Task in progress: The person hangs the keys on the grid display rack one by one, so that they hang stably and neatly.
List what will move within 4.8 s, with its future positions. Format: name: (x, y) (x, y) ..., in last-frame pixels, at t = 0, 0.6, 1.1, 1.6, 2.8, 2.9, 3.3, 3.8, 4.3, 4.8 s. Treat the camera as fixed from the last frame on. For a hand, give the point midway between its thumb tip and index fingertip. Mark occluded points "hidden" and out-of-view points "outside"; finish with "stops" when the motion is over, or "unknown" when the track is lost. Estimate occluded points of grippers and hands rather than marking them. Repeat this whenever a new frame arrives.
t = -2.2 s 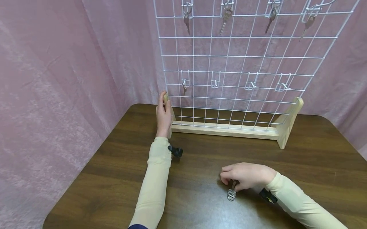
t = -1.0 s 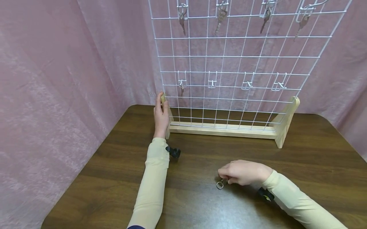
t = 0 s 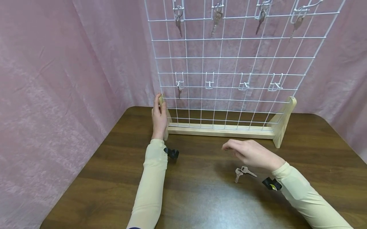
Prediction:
metal key with ring: hidden hidden (233, 145) (230, 132) (216, 98) (215, 99) (212, 95) (212, 96) (208, 95) (206, 92)
right hand: (227, 149) (228, 142) (230, 139) (226, 125) (212, 91) (211, 91) (210, 85) (207, 87) stops

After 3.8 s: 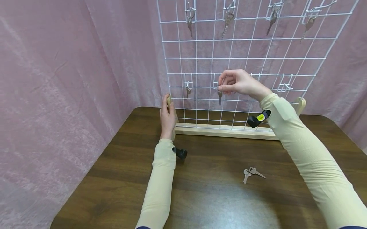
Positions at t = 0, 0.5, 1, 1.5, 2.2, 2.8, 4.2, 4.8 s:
right hand: (216, 87) (216, 88) (216, 88) (217, 86) (229, 100) (234, 126) (243, 170) (244, 171)

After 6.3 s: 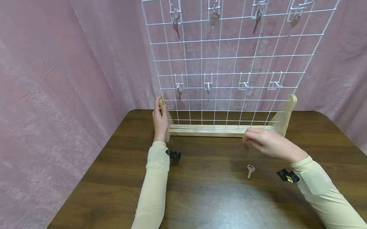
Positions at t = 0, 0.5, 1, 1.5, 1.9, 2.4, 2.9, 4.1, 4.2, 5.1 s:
metal key with ring: (247, 146) (247, 139) (253, 116) (249, 100) (248, 94) (245, 96) (244, 95) stops
right hand: (244, 142) (246, 131) (251, 107) (249, 91) (248, 83) (246, 87) (244, 87) (250, 99) (248, 109) (245, 164)

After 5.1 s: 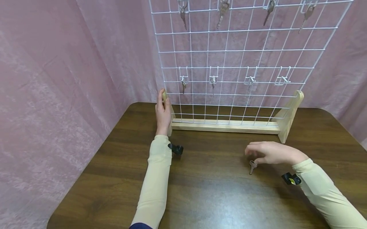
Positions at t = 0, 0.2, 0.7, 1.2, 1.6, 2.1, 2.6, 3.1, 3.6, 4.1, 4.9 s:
metal key with ring: (253, 167) (253, 166) (252, 166) (247, 164) (248, 161) (254, 147) (257, 142) (267, 136) (278, 112) (289, 92) (282, 92)
right hand: (248, 159) (249, 162) (251, 163) (249, 164) (251, 160) (253, 145) (256, 137) (266, 129) (280, 103) (290, 81) (286, 81)

